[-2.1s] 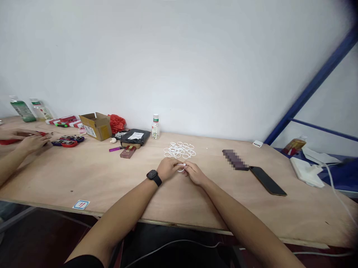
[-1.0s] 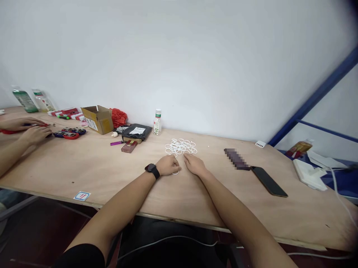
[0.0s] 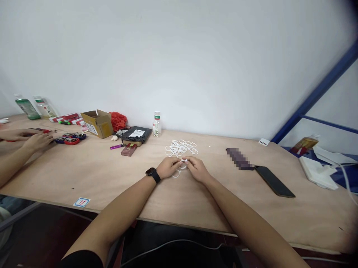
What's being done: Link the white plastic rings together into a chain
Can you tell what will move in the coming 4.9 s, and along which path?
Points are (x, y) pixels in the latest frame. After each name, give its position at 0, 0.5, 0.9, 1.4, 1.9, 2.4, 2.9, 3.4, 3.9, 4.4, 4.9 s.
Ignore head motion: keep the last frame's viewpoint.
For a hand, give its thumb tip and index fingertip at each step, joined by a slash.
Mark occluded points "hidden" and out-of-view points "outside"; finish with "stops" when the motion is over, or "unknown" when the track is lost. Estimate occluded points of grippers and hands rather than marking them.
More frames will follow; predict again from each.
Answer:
white plastic ring: hidden hidden (173, 157) (178, 157) (184, 160) (183, 164) (184, 168) (180, 170) (185, 178) stops
white plastic ring: hidden hidden hidden hidden hidden hidden hidden (195, 153) (191, 159) (183, 166) (180, 163)
left hand: (183, 162)/(183, 166) (185, 166)/(184, 169) (172, 160)/(172, 157) (177, 156)/(177, 156) (183, 163)/(182, 166) (184, 164)/(180, 169) (185, 169)/(180, 173) (182, 167)/(177, 167) (185, 169)/(185, 166) (181, 165)/(183, 164) (180, 165)/(180, 164)
right hand: (186, 162)/(181, 159) (190, 164)/(185, 166) (184, 168)/(178, 165) (184, 165)/(181, 154) (186, 161)/(186, 159) (186, 164)/(180, 161) (187, 167)/(184, 166) (195, 156)/(193, 148) (192, 160)/(189, 159) (183, 164)/(183, 163) (180, 164)/(180, 161)

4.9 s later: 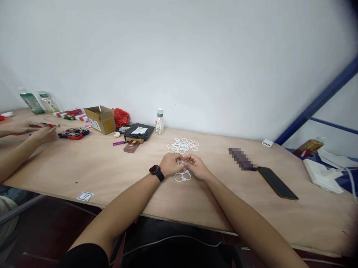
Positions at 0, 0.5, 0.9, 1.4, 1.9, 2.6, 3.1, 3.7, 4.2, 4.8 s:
white plastic ring: hidden (194, 148) (192, 156) (186, 160) (183, 161) (184, 163) (183, 165) (182, 169) hidden hidden
white plastic ring: hidden hidden hidden hidden hidden hidden (196, 143) (196, 144) (196, 148) (183, 160)
left hand: (183, 163)/(183, 162) (180, 165)/(183, 165) (183, 163)/(184, 162) (184, 161)/(186, 159) (180, 160)/(183, 159) (181, 162)/(184, 160) (180, 162)/(183, 163) (185, 170)/(188, 168) (184, 164)/(186, 163) (184, 159)/(186, 158)
right hand: (183, 162)/(183, 160) (194, 151)/(193, 147) (194, 157)/(191, 155) (188, 159)/(187, 159) (183, 162)/(182, 159) (186, 163)/(183, 162) (186, 164)/(185, 164) (200, 148)/(197, 145) (195, 150)/(197, 143) (186, 159)/(184, 158)

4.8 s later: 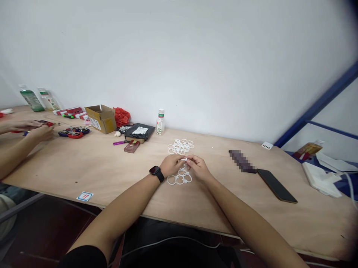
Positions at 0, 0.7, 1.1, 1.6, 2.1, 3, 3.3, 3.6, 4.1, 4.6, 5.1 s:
white plastic ring: hidden hidden hidden (173, 154) (187, 160) (185, 165) hidden hidden hidden hidden hidden
white plastic ring: hidden hidden hidden hidden hidden hidden hidden (173, 153) (174, 152) (187, 160) (187, 164)
left hand: (185, 160)/(187, 159) (188, 164)/(185, 167) (188, 159)/(187, 163) (175, 155)/(172, 157) (188, 158)/(185, 159) (177, 158)/(178, 153) (176, 158)/(175, 158) (175, 157)/(172, 158) (175, 150)/(174, 153) (185, 156)/(184, 160) (188, 159)/(185, 163)
right hand: (187, 160)/(185, 159) (189, 164)/(187, 164) (194, 161)/(188, 159) (187, 163)/(185, 160) (190, 159)/(187, 155) (190, 164)/(183, 161) (176, 181)/(172, 166) (187, 168)/(182, 165) (179, 173)/(175, 172) (190, 161)/(185, 158) (190, 162)/(185, 162)

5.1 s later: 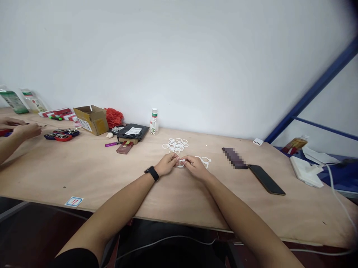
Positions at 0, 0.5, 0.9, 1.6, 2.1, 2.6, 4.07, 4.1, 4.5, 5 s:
white plastic ring: (181, 163) (182, 164) (195, 155) hidden hidden hidden hidden hidden hidden hidden
white plastic ring: hidden hidden (171, 152) (181, 158) (184, 163) (192, 155) (190, 153) stops
white plastic ring: hidden hidden hidden hidden hidden (175, 154) (184, 164) (184, 161) stops
left hand: (181, 158)/(179, 162) (183, 161)/(181, 163) (177, 161)/(177, 154) (179, 157)/(181, 159) (182, 162)/(183, 164) (178, 162)/(178, 157) (182, 165)/(181, 166) (182, 163)/(180, 164) (181, 159)/(181, 161) (181, 158)/(183, 160)
right hand: (184, 161)/(179, 162) (186, 162)/(181, 163) (196, 156)/(191, 152) (184, 158)/(179, 158) (187, 162)/(183, 165) (197, 154)/(193, 153) (191, 160)/(186, 158) (191, 160)/(185, 157) (187, 161)/(184, 162) (185, 161)/(182, 162)

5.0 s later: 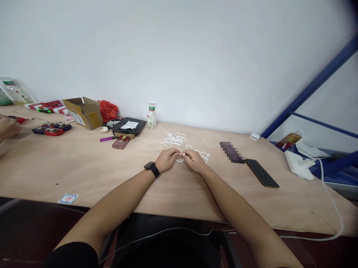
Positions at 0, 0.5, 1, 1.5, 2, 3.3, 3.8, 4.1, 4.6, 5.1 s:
white plastic ring: (180, 158) (182, 158) (191, 154) hidden hidden hidden hidden hidden hidden hidden
white plastic ring: hidden hidden (165, 145) (169, 152) (173, 154) (189, 148) hidden hidden hidden hidden
white plastic ring: hidden hidden hidden hidden (162, 141) (162, 141) (163, 141) (181, 149) (179, 156) (182, 155)
left hand: (179, 154)/(182, 156) (182, 158)/(182, 158) (176, 157)/(172, 148) (172, 154)/(170, 154) (170, 153)/(174, 152) (174, 151)/(173, 148) (166, 143)/(165, 145) (182, 155)/(181, 152) (179, 155)/(178, 155) (182, 156)/(180, 155)
right hand: (184, 156)/(181, 157) (186, 156)/(182, 158) (191, 153)/(189, 152) (193, 148)/(192, 147) (190, 143)/(189, 142) (190, 152)/(187, 152) (190, 148)/(188, 147) (183, 149)/(179, 145) (181, 155)/(175, 153) (186, 153)/(181, 155)

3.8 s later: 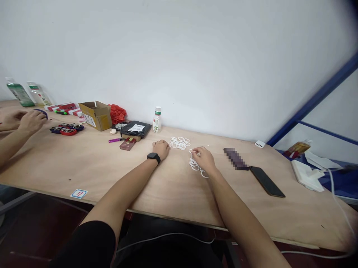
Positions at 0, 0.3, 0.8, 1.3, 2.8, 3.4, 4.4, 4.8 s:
white plastic ring: (167, 144) (184, 153) (183, 159) (186, 158) hidden hidden hidden hidden
left hand: (170, 147)/(169, 148) (186, 159)/(185, 155) (183, 158)/(182, 158) (186, 159)/(184, 159) (184, 163)/(183, 159) (187, 165)/(188, 162) (183, 161)/(181, 160) (186, 161)/(185, 162)
right hand: (193, 152)/(192, 151) (187, 152)/(183, 148) (185, 158)/(178, 156) (189, 157)/(184, 159) (187, 156)/(182, 152) (192, 155)/(186, 152) (185, 156)/(181, 152) (188, 157)/(183, 156)

